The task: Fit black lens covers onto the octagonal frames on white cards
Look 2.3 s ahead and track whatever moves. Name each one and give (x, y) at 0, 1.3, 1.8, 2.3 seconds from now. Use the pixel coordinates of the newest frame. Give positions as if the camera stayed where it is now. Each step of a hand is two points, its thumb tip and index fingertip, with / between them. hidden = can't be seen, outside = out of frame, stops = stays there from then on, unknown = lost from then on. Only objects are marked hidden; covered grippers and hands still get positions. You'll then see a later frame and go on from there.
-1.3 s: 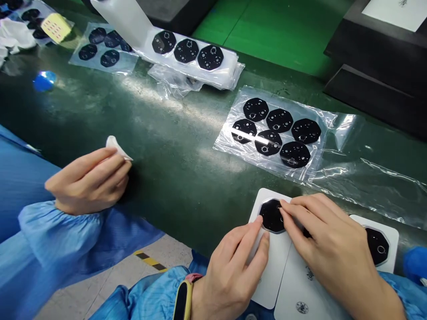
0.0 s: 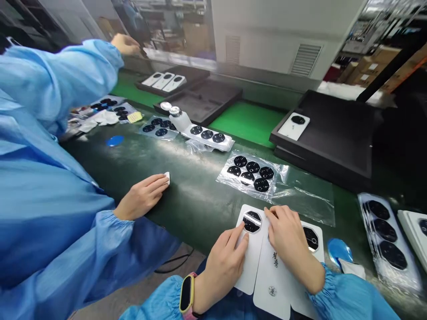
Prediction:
white card with octagonal frame: (248, 248) outside outside outside
black octagonal lens cover: (252, 221) outside outside outside
left hand: (238, 244)/(249, 236) outside outside outside
right hand: (274, 221)/(260, 214) outside outside outside/(290, 318)

